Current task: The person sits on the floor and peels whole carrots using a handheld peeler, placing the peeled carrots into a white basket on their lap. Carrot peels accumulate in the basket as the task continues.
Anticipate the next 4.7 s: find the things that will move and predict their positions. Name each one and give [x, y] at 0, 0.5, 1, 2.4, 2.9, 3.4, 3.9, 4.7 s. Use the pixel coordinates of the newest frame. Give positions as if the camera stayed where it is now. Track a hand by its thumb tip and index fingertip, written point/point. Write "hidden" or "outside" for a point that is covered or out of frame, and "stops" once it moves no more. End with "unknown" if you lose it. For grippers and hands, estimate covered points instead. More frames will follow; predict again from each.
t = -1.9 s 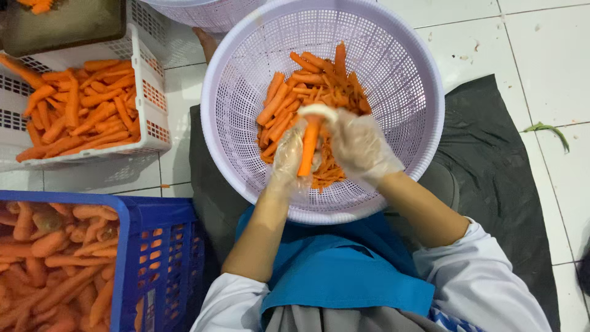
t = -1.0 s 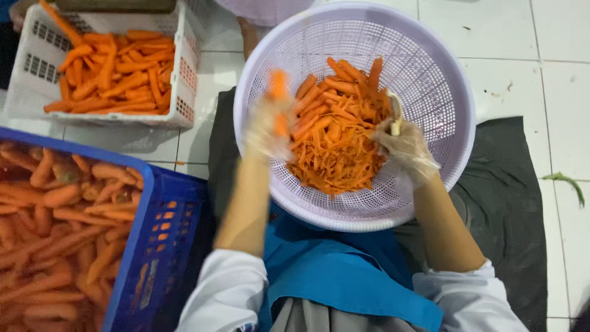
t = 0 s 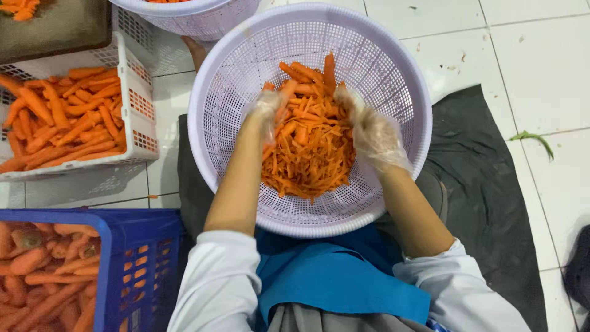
white handheld peeler: [351, 98] [325, 105] [323, 104] [300, 141] [298, 143] [299, 145] [295, 150] [337, 91]
thick carrot: [282, 101] [303, 161] [299, 159] [293, 158] stops
left hand: [283, 94]/[283, 102] [288, 146]/[307, 147] [284, 144]/[304, 148] [280, 142]/[300, 146] [281, 142]/[299, 146] [279, 142]/[297, 142] [282, 142]/[294, 141] [277, 141]/[301, 142]
right hand: [356, 116]/[356, 123] [335, 120]/[342, 126] [333, 124]/[341, 134] [310, 142]/[322, 146] [314, 142]/[322, 148] [311, 144]/[321, 148] [313, 144]/[316, 145] [336, 110]/[338, 122]

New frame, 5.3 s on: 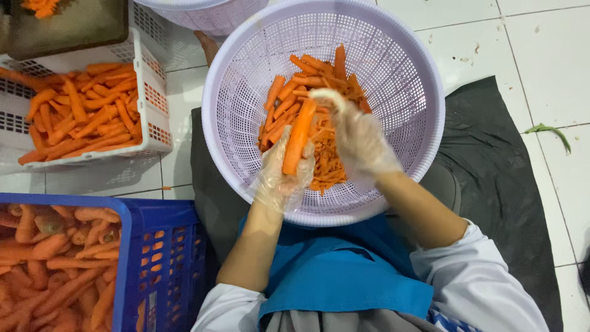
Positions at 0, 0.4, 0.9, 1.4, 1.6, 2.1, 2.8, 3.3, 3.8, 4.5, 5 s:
white handheld peeler: [329, 97] [350, 73] [351, 121] [326, 109] [346, 89] [334, 98] [310, 133] [313, 124] [313, 129] [325, 100] [319, 118]
thick carrot: [299, 137] [312, 143] [312, 121] [310, 148] [309, 144] [306, 141] [308, 144] [306, 144] [307, 142] [306, 147] [306, 149]
left hand: [283, 131]/[309, 129] [301, 132]/[317, 134] [297, 108]/[300, 101] [297, 123]/[317, 122] [295, 122]/[318, 119] [291, 119]/[314, 122] [295, 122]/[317, 129] [294, 123]/[316, 123] [291, 125]/[312, 129] [298, 128]/[322, 131] [297, 126]/[318, 135]
right hand: [338, 112]/[339, 121] [344, 97]/[336, 109] [327, 128]/[330, 120] [334, 120]/[345, 129] [346, 108]/[348, 114] [345, 109]/[345, 115] [325, 126]/[328, 132] [328, 124]/[335, 128] [329, 126]/[331, 133] [339, 113]/[344, 119] [333, 120]/[337, 126]

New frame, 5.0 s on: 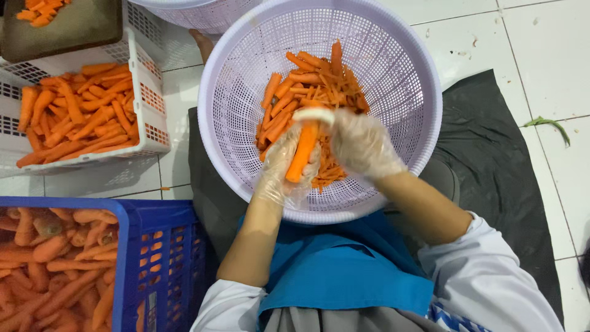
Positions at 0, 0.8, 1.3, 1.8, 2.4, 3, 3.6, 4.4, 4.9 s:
white handheld peeler: [315, 115] [339, 82] [351, 76] [349, 75] [347, 77] [353, 93] [371, 79] [327, 95] [340, 84]
thick carrot: [303, 147] [303, 139] [304, 141] [304, 139] [309, 139] [127, 74] hidden hidden hidden
left hand: [294, 124]/[316, 132] [290, 124]/[310, 129] [291, 126]/[310, 127] [288, 125]/[319, 130] [302, 130]/[320, 137] [114, 64]/[122, 71] [277, 124]/[275, 120] [291, 126]/[309, 123] [286, 126]/[310, 126]
right hand: [329, 117]/[334, 123] [345, 97]/[348, 108] [355, 94]/[357, 104] [351, 98]/[354, 106] [336, 94]/[333, 107] [353, 113]/[352, 119] [367, 105]/[368, 89] [339, 116]/[343, 124] [344, 105]/[352, 111]

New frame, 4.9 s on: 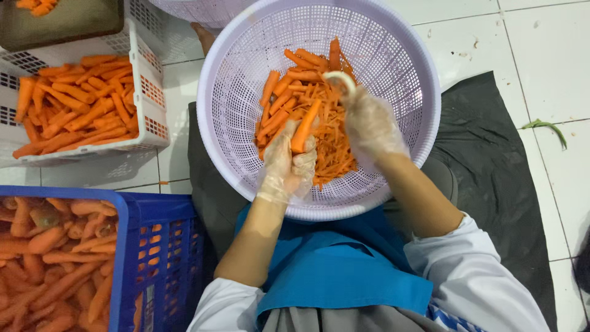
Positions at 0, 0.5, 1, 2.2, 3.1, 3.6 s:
white handheld peeler: [342, 81] [341, 85] [326, 85] [346, 64] [345, 72] [311, 120]
small tapered carrot: [305, 127] [307, 131] [308, 123] [313, 111] [316, 124] [310, 128]
left hand: [287, 122]/[311, 123] [293, 126]/[318, 134] [291, 126]/[304, 123] [308, 128]/[311, 112] [302, 128]/[325, 130] [295, 127]/[310, 122]
right hand: [346, 102]/[353, 109] [342, 101]/[346, 112] [332, 101]/[331, 107] [343, 86]/[330, 83] [338, 90]/[331, 104] [329, 124]/[332, 126]

